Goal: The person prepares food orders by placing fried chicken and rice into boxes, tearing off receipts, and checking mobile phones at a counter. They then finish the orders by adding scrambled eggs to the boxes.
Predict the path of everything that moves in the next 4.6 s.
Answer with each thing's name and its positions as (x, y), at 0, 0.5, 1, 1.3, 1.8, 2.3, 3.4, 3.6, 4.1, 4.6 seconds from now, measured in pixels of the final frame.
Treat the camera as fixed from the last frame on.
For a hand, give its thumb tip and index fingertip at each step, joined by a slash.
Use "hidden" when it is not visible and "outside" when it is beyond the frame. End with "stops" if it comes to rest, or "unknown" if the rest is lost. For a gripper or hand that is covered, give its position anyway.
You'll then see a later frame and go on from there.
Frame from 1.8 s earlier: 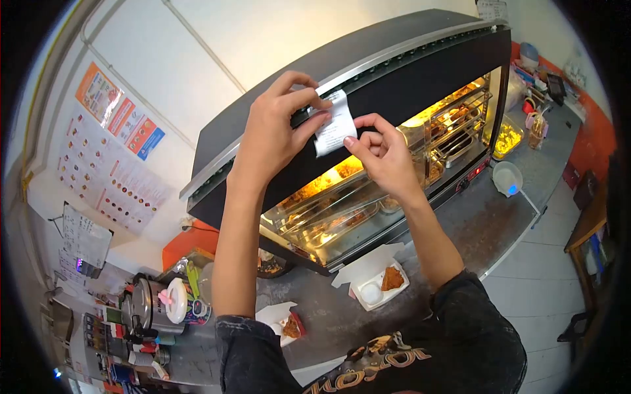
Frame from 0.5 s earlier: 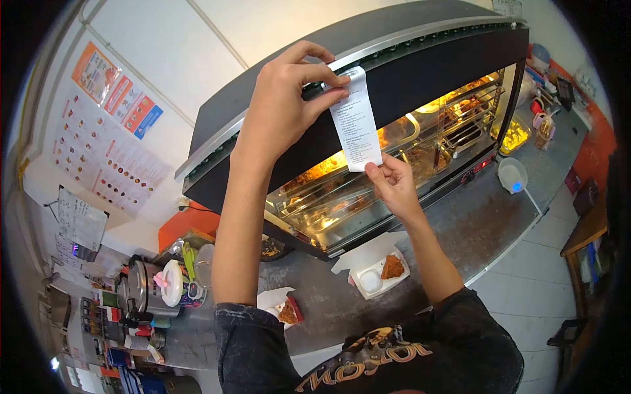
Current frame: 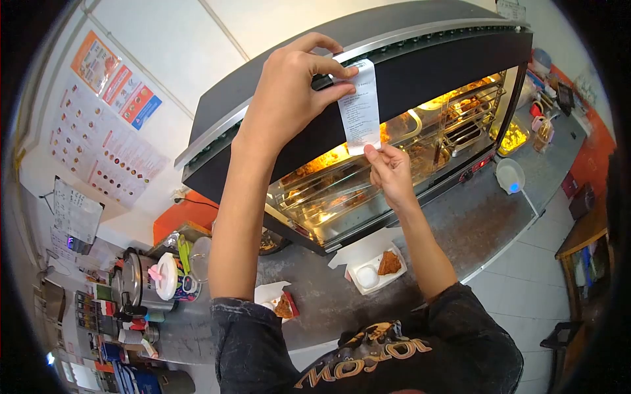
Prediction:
left hand: (347, 86)/(353, 70) (347, 86)/(353, 70) (347, 86)/(352, 70) (346, 84)/(353, 69) (347, 85)/(352, 69) (347, 84)/(352, 69) (347, 87)/(352, 69) (348, 87)/(351, 69) (348, 91)/(348, 71) (345, 99)/(348, 72)
right hand: (368, 148)/(361, 153) (367, 147)/(361, 153) (374, 157)/(365, 158) (376, 162)/(367, 161) (378, 165)/(368, 163) (378, 165)/(369, 164) (406, 238)/(408, 239) (396, 193)/(396, 185) (419, 205)/(412, 216) (384, 161)/(384, 141)

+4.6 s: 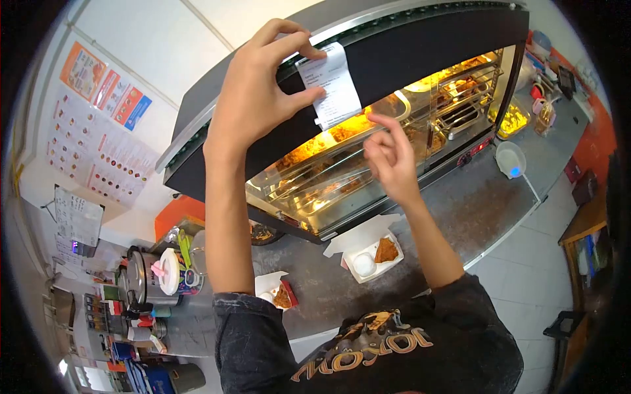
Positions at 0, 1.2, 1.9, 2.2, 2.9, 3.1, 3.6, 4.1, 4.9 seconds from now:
short white order slip: (331, 86) (346, 50) (346, 50) (346, 50) hidden hidden hidden hidden hidden
takeaway box with chicken and rice: (373, 256) (377, 251) (378, 265) (381, 278) (515, 270) (539, 266) (573, 228) (568, 162) (568, 130)
takeaway box with chicken and rice: (278, 294) (266, 299) (307, 294) (335, 310) (498, 287) (510, 259) (583, 175) (576, 148) (586, 120)
left hand: (315, 86)/(315, 57) (253, 304)/(254, 306) (305, 259)/(300, 249) (350, 259)/(350, 247) (486, 242)/(482, 240) (469, 236)/(468, 239) (534, 179)/(535, 191) (529, 168)/(525, 170) (547, 152)/(543, 158)
right hand: (366, 148)/(366, 127) (404, 230)/(405, 223) (404, 253)/(403, 248) (408, 257)/(406, 254) (534, 258)/(529, 255) (555, 266)/(550, 262) (589, 232)/(583, 230) (577, 157)/(574, 158) (574, 125)/(572, 126)

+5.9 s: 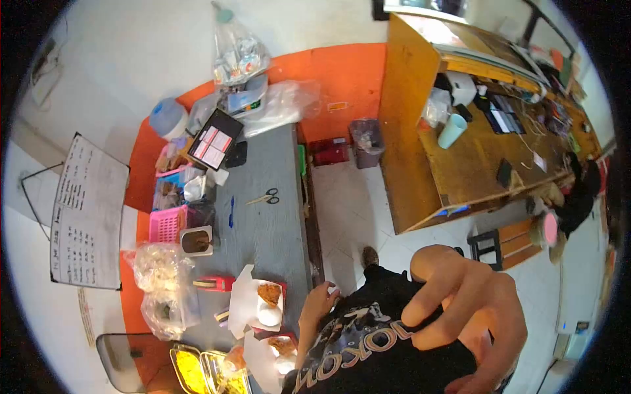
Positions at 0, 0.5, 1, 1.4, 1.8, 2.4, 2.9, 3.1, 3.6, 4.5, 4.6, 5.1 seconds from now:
long receipt with QR code: hidden hidden hidden hidden hidden hidden hidden hidden hidden (531, 135) (539, 146) (527, 193)
left hand: (337, 290)/(331, 286) (344, 242)/(340, 247) (354, 197)/(348, 200) (458, 183)/(455, 181) (483, 155)/(480, 144) (482, 152)/(479, 141) (483, 152)/(479, 142) (483, 151)/(478, 141) (483, 151)/(480, 141) (486, 152)/(482, 141) (490, 150)/(486, 140) (528, 193)/(524, 200)
right hand: (501, 383)/outside (402, 198)/(403, 196) (432, 264)/(430, 268) (418, 277)/(416, 279) (484, 207)/(479, 210) (477, 89)/(479, 90) (482, 100)/(479, 103) (484, 99)/(484, 101) (478, 95)/(480, 95) (528, 134)/(530, 131) (536, 146)/(538, 142) (525, 204)/(530, 196)

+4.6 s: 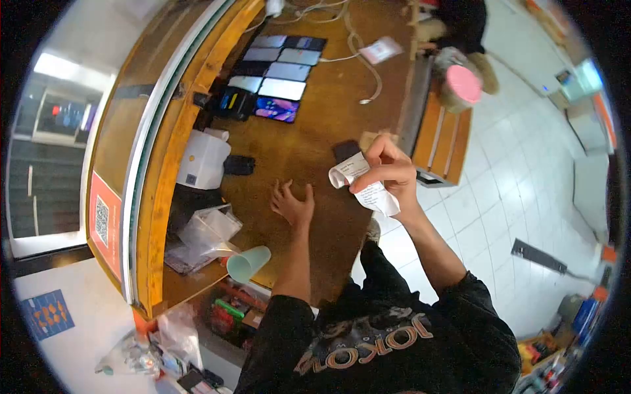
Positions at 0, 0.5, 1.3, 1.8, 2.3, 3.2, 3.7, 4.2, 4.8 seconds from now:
long receipt with QR code: (364, 185) (389, 342) outside outside outside outside hidden hidden hidden
left hand: (306, 185)/(289, 181) (393, 334)/(399, 321) outside outside (518, 391)/(516, 391) (526, 392)/(525, 392) (529, 393)/(527, 393) stops
right hand: (356, 195)/(354, 187) (391, 367)/(390, 369) outside outside outside unknown

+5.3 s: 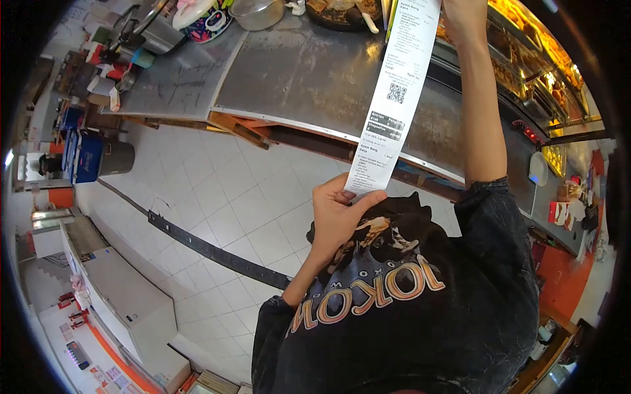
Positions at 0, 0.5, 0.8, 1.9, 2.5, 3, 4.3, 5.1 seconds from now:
long receipt with QR code: (398, 84) (400, 82) (399, 82) (516, 199) (504, 334) (500, 351) (533, 380) (535, 378)
left hand: (382, 192)/(378, 178) (383, 196)/(380, 184) (381, 198)/(379, 184) (420, 262)/(428, 221) (495, 335)/(493, 334) (504, 350)/(501, 350) (537, 384)/(536, 382) (538, 381)/(539, 379)
right hand: outside outside outside (559, 158)/(564, 162) (495, 346)/(508, 343) (500, 351)/(500, 353) (529, 378)/(529, 376) (530, 377)/(530, 376)

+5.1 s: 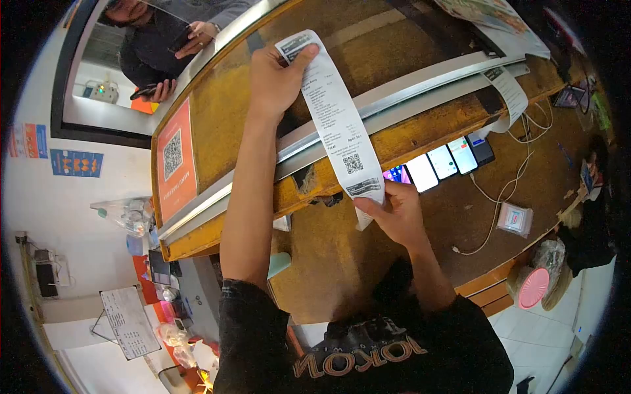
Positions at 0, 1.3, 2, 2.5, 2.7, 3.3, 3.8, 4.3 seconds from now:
long receipt with QR code: (334, 120) (307, 92) (290, 73) (279, 74) (275, 72) (249, 104) (225, 244) (187, 277)
torn-off receipt stub: hidden (399, 205) (378, 172) (351, 151) (354, 148) (378, 173) (263, 286) (226, 327)
left hand: (316, 50)/(313, 52) (312, 64)/(305, 52) (302, 62)/(295, 51) (270, 51)/(275, 43) (253, 51)/(269, 39) (211, 84)/(233, 66) (261, 296)/(241, 285) (219, 325)/(213, 316)
right hand: (359, 202)/(359, 189) (394, 209)/(389, 201) (376, 178)/(383, 152) (375, 166)/(355, 142) (376, 162)/(355, 134) (393, 157)/(379, 132) (235, 254)/(236, 240) (188, 289)/(188, 271)

